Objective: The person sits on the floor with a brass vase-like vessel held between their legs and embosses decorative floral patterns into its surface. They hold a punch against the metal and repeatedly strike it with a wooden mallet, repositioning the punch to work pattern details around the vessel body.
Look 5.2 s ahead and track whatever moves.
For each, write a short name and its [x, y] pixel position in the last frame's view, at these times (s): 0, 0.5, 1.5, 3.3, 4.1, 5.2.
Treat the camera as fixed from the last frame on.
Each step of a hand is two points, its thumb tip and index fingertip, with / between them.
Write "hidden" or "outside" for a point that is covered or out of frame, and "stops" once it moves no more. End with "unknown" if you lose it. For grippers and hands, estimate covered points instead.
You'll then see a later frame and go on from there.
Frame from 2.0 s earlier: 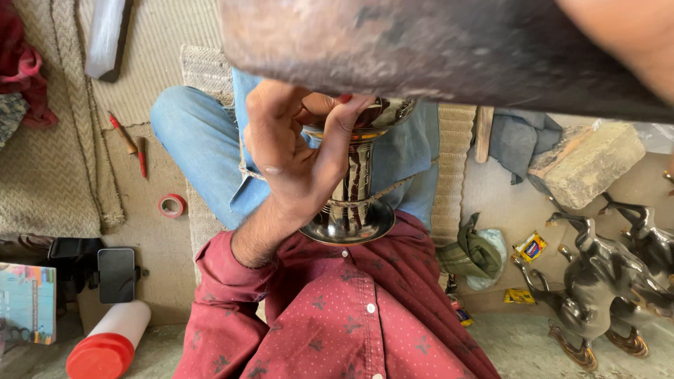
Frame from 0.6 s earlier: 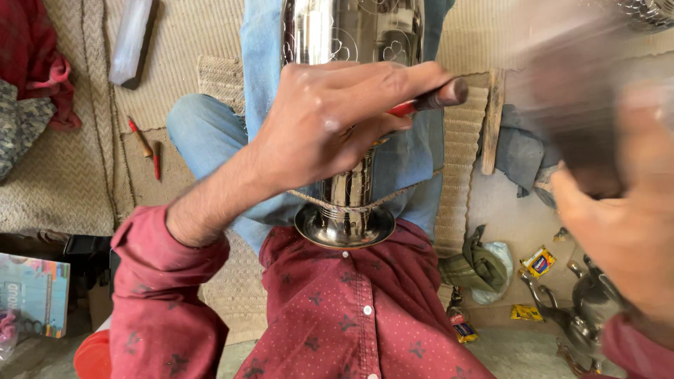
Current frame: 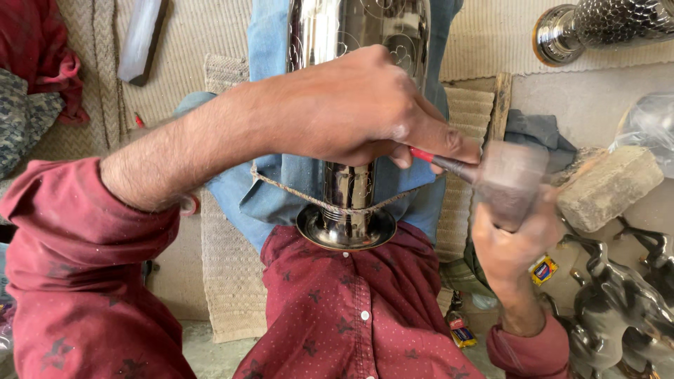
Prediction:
dark wooden mallet: [510, 187] [631, 152] hidden hidden hidden hidden
red-banded metal punch: [434, 160] [656, 54] hidden hidden hidden hidden
left hand: [411, 172]/[503, 160] [601, 90]/outside unknown
right hand: [493, 199]/[559, 188] [570, 162]/[661, 143] unknown

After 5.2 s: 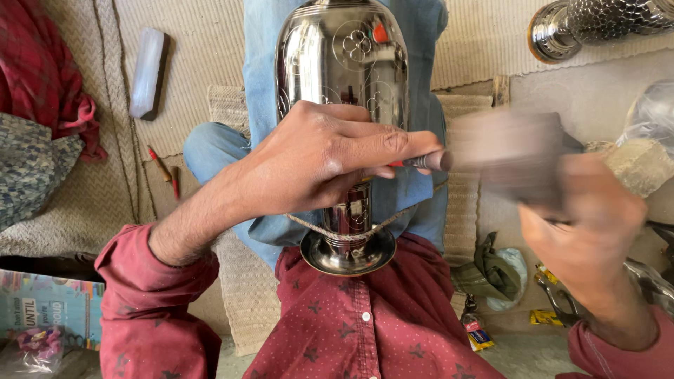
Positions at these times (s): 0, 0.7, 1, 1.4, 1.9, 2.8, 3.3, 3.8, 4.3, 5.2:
dark wooden mallet: [521, 158] [564, 91] [500, 91] [599, 126] [558, 181] [498, 213] [536, 239] [489, 185] [463, 187] [469, 158]
red-banded metal punch: [416, 162] [344, 145] [363, 136] [397, 146] [418, 170] [418, 170] [410, 174] [377, 150] [298, 180] [267, 156]
left hand: [370, 179]/[430, 148] [361, 145]/[320, 110] [371, 149]/[355, 119] [378, 158]/[404, 125] [391, 174]/[461, 154] [387, 193]/[472, 179] [370, 178]/[445, 182] [345, 170]/[420, 150] [293, 203]/[333, 169] [267, 166]/[280, 133]
right hand: [528, 183]/[574, 159] [538, 152]/[514, 90] [603, 162]/[546, 111] [551, 184]/[582, 127] [506, 207]/[559, 190] [449, 216]/[510, 201] [461, 209]/[516, 200] [448, 196]/[501, 175] [432, 214]/[493, 192] [448, 175]/[487, 138]

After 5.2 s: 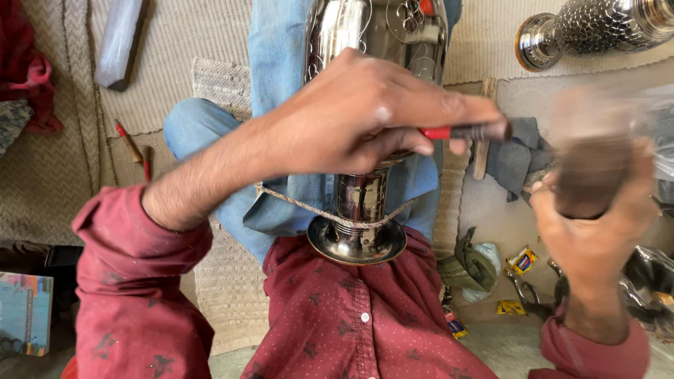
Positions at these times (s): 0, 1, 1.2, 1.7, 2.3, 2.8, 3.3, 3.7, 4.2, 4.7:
dark wooden mallet: [593, 158] outside [538, 96] [444, 180] [486, 240] [454, 281] [488, 254] [520, 239] [623, 304] outside
red-banded metal punch: [455, 133] [410, 129] [387, 139] hidden hidden [284, 254] [359, 276] [352, 248] [451, 136] [564, 148]
shiny vase with floral pattern: [373, 84] [373, 84] [373, 84] [373, 84] [373, 84] [378, 90] [378, 83] [385, 90] [396, 88] [396, 88]
left hand: [434, 145]/[508, 107] [405, 144]/[413, 118] [394, 145]/[388, 121] [373, 159]/[325, 145] [353, 195]/[273, 209] [317, 227]/[268, 237] [369, 256]/[343, 284] [371, 239]/[342, 234] [456, 162]/[464, 104] [526, 184]/[625, 123]
right hand: [548, 174]/[638, 138] [649, 137]/[657, 63] [652, 149]/[623, 75] [662, 214]/[539, 159] [647, 281]/[526, 246] [414, 335]/[415, 300] [430, 288]/[451, 245] [450, 271]/[487, 233] [473, 246]/[543, 218] [564, 238]/outside

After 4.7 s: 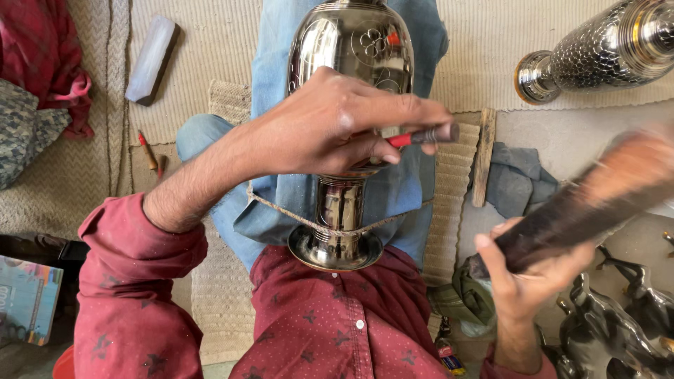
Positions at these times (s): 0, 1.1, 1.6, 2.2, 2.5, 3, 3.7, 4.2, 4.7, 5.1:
dark wooden mallet: [579, 208] [450, 124] [544, 137] [576, 164] [481, 153] [536, 124] [412, 146] [392, 143] [484, 208] [528, 239]
red-banded metal punch: [415, 138] hidden [404, 144] [401, 159] [389, 155] [357, 145] hidden hidden [399, 178] [424, 228]
left hand: [398, 168]/[446, 119] [345, 135]/[310, 109] [379, 154]/[413, 119] [386, 178]/[432, 149] [376, 167]/[412, 136] [350, 158]/[355, 142] [331, 167]/[272, 147] [347, 166]/[325, 158] [388, 185]/[395, 174] [410, 227]/[440, 221]
right hand: [489, 237]/[578, 213] [542, 131]/[520, 129] [544, 195]/[578, 140] [518, 199]/[553, 184] [513, 191]/[563, 152] [526, 179]/[532, 120] [479, 171]/[467, 99] [511, 185]/[509, 108] unknown

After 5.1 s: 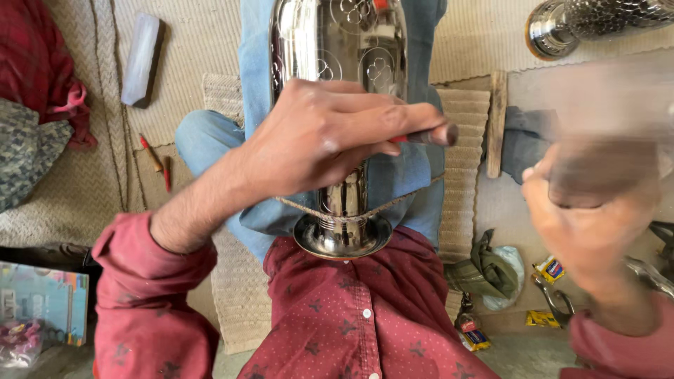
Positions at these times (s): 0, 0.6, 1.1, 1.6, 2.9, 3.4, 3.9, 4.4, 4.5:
dark wooden mallet: [602, 147] [518, 253] [477, 215] [539, 257] [500, 89] [433, 148] [418, 141] [402, 126] [438, 132]
red-banded metal punch: [416, 137] [402, 210] [403, 174] [404, 200] [347, 151] [344, 158] [341, 164] [338, 171] [342, 167]
left hand: [393, 144]/[442, 113] [381, 211]/[437, 212] [386, 191]/[436, 172] [378, 210]/[437, 202] [350, 167]/[335, 132] [344, 178]/[307, 171] [347, 177]/[306, 170] [347, 167]/[309, 154] [353, 166]/[328, 148]
right hand: [540, 168]/[591, 120] [449, 214]/[474, 217] [439, 220]/[472, 214] [483, 231]/[586, 250] [542, 148]/[520, 91] [505, 164]/[444, 130] [499, 160]/[429, 132] [503, 156]/[453, 106] [510, 155]/[474, 96]

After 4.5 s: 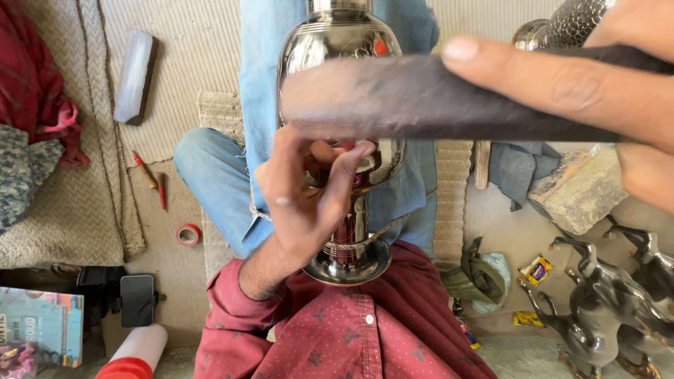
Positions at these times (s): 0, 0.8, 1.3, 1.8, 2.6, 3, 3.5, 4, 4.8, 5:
dark wooden mallet: [463, 100] [520, 131] [573, 157] [478, 114] [504, 90] [592, 134] [580, 203] [474, 196] [539, 242] [498, 217]
red-banded metal punch: [345, 145] [407, 144] [410, 159] [336, 137] [376, 127] [388, 146] [406, 163] [417, 182] [425, 178] [425, 181]
left hand: [358, 144]/[328, 121] [390, 171]/[430, 118] [388, 180]/[432, 148] [358, 147]/[324, 105] [370, 148]/[375, 105] [374, 154]/[406, 120] [387, 176]/[425, 147] [387, 193]/[453, 177] [392, 192]/[470, 180] [390, 193]/[468, 186]
right hand: [550, 128]/[517, 48] [515, 181]/[552, 131] [489, 197]/[535, 157] [527, 163]/[535, 118] [538, 143]/[550, 118] [552, 186]/[562, 171] [530, 197]/[547, 197] [466, 221]/[517, 205] [459, 221]/[540, 225] [465, 215]/[536, 217]

